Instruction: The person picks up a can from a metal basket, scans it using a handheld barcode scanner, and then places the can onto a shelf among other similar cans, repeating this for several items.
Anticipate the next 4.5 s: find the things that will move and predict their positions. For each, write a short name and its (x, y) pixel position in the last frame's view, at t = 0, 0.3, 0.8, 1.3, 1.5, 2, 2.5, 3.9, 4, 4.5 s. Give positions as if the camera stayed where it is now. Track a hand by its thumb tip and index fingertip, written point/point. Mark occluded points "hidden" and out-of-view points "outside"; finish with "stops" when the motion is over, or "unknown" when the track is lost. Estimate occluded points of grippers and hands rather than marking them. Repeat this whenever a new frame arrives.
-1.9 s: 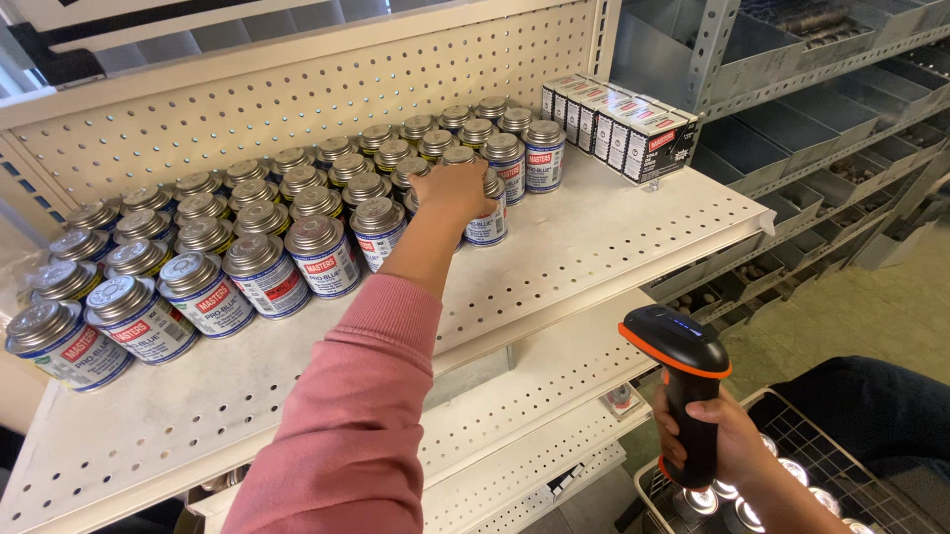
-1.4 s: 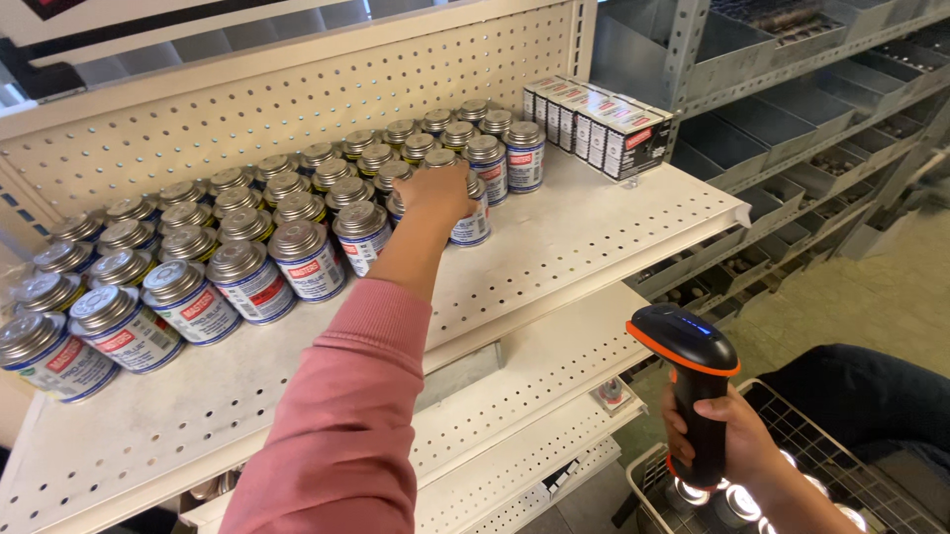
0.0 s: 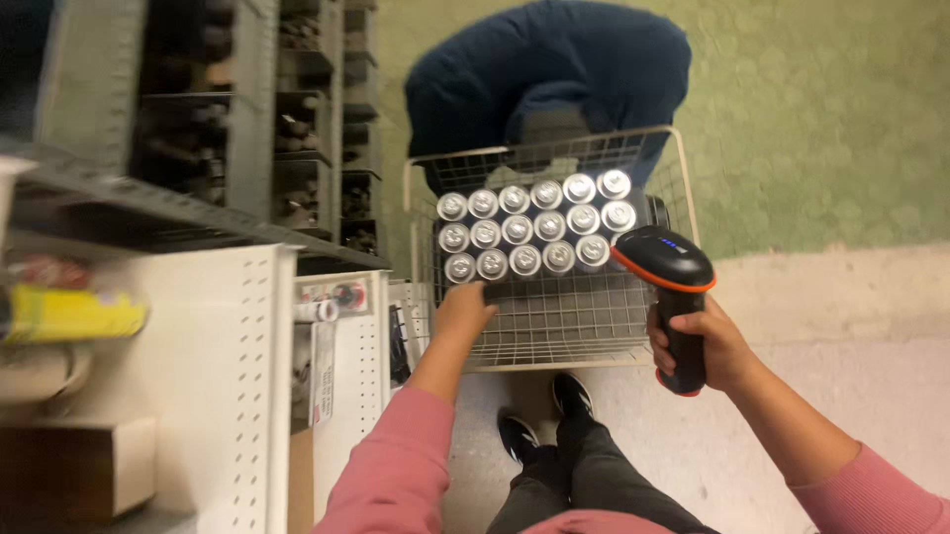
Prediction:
black and orange barcode scanner: (674, 297) (643, 319) (642, 336) (648, 310) (649, 275) (685, 263) (686, 311) (686, 346) (689, 346) (705, 352)
metal can with blue, white and red label: hidden (459, 308) (462, 309) (478, 296) (484, 255) (511, 225) (507, 223) (514, 239) (517, 237) (527, 185)
left hand: (496, 309)/(490, 291) (478, 325)/(443, 301) (472, 321)/(442, 303) (476, 305)/(453, 312) (475, 267)/(456, 270) (502, 245)/(480, 210) (501, 243)/(468, 197) (508, 257)/(473, 208) (509, 257)/(474, 208) (519, 212)/(460, 158)
right hand: (674, 323)/(647, 290) (640, 340)/(624, 317) (640, 352)/(624, 338) (646, 329)/(645, 336) (651, 300)/(638, 272) (690, 302)/(663, 260) (679, 355)/(661, 323) (685, 385)/(661, 355) (688, 386)/(665, 356) (699, 393)/(672, 343)

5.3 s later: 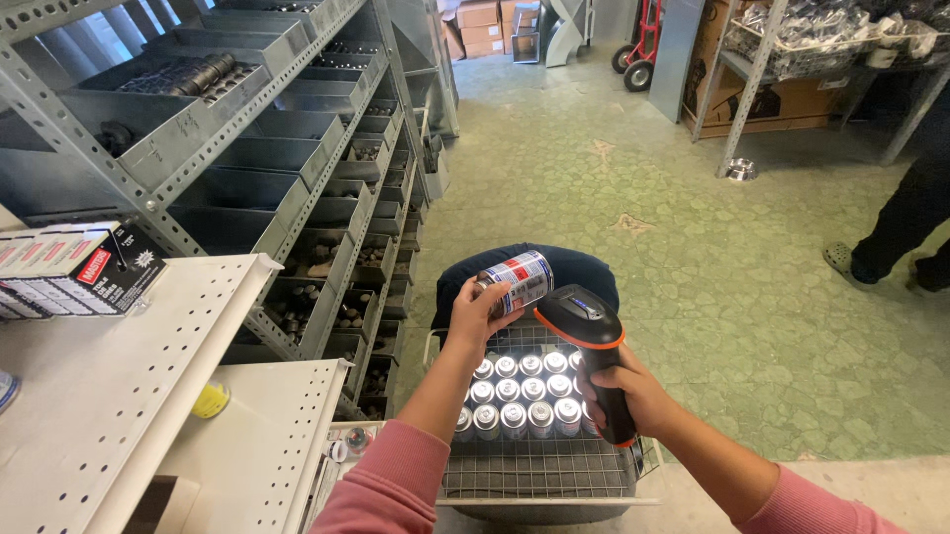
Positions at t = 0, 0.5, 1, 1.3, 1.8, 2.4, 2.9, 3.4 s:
black and orange barcode scanner: (595, 353) (565, 323) (564, 352) (567, 353) (574, 359) (538, 340) (408, 375) (334, 430)
metal can with blue, white and red label: (515, 282) (505, 288) (497, 295) (498, 296) (497, 297) (445, 308) (159, 395) outside
left hand: (506, 281)/(497, 277) (505, 288)/(492, 281) (490, 297)/(478, 291) (492, 295)/(480, 290) (492, 298)/(481, 294) (448, 309)/(418, 293) (161, 394)/(103, 395) outside
right hand: (592, 380)/(578, 354) (566, 352)/(549, 324) (565, 380)/(545, 351) (566, 378)/(549, 353) (574, 388)/(555, 366) (538, 366)/(519, 344) (419, 398)/(400, 390) (351, 447)/(332, 449)

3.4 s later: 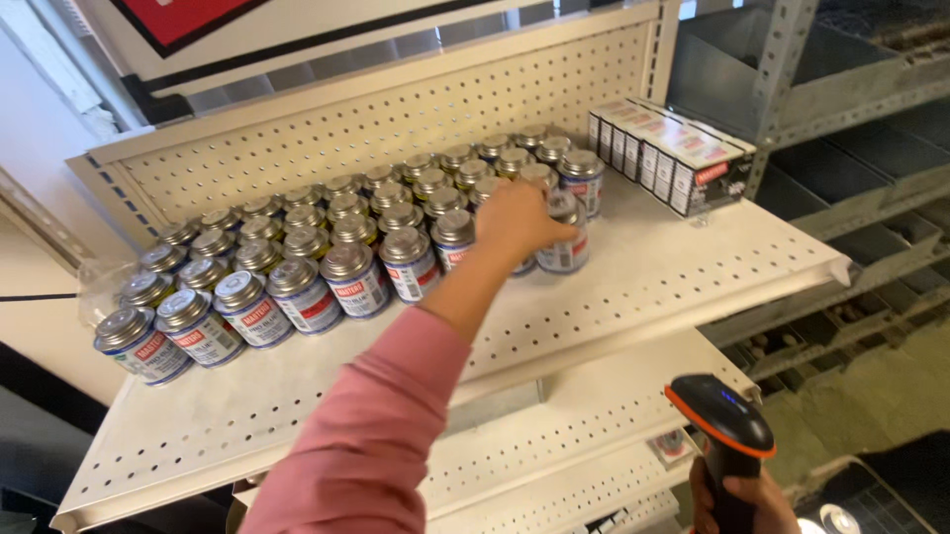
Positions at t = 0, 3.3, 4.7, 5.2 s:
black and orange barcode scanner: (727, 448) (624, 376) outside outside
left hand: (578, 228)/(545, 218) (509, 272)/(515, 236) outside outside
right hand: (731, 480)/(705, 455) (647, 420)/(628, 383) outside outside

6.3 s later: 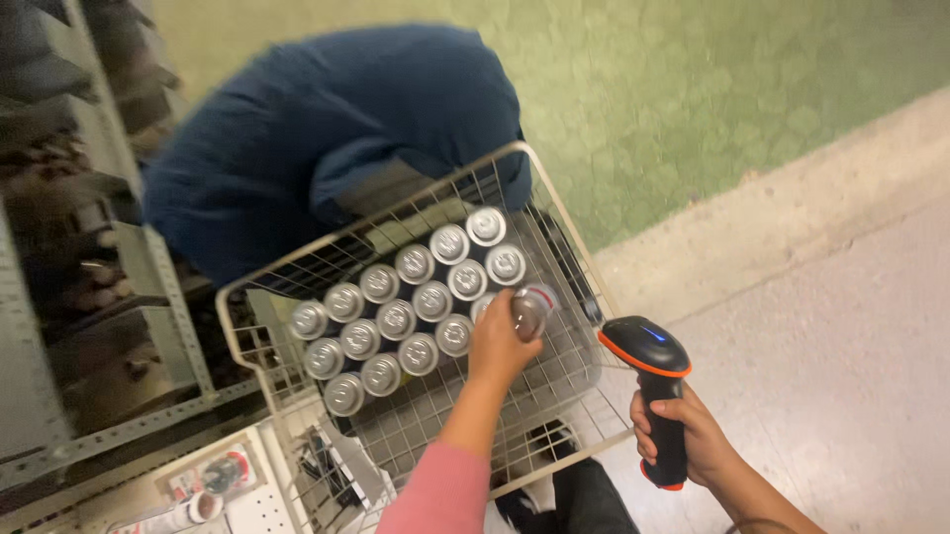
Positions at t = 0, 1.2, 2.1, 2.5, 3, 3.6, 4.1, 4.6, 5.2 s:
black and orange barcode scanner: (656, 386) outside outside outside outside outside hidden hidden hidden
right hand: (650, 406)/(640, 397) outside outside outside outside outside unknown

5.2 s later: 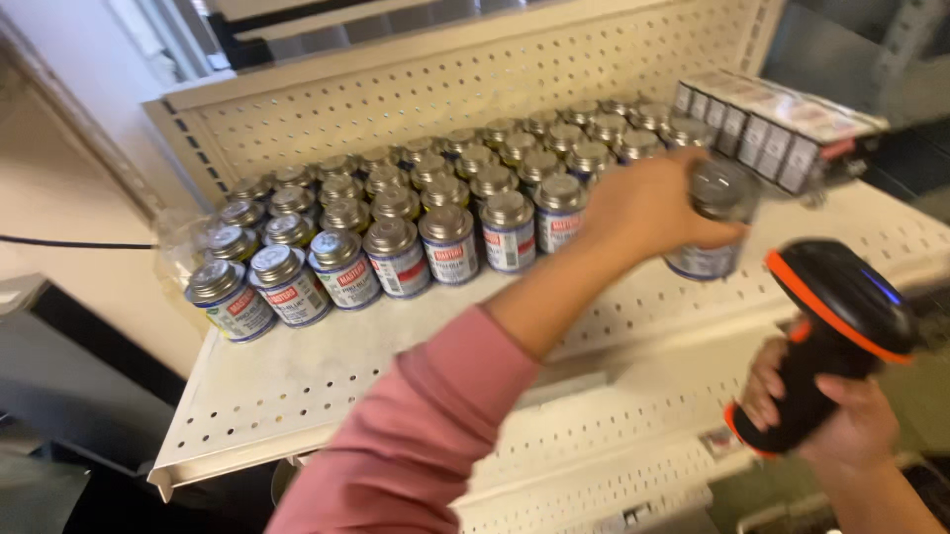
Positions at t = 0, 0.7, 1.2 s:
black and orange barcode scanner: (824, 338) (826, 243) (813, 238)
metal can with blue, white and red label: (711, 220) (718, 197) (710, 189)
left hand: (749, 234)/(708, 163) (745, 202)/(705, 172) (737, 187)/(690, 165)
right hand: (826, 387)/(794, 342) (837, 272)/(796, 253) (820, 268)/(781, 249)

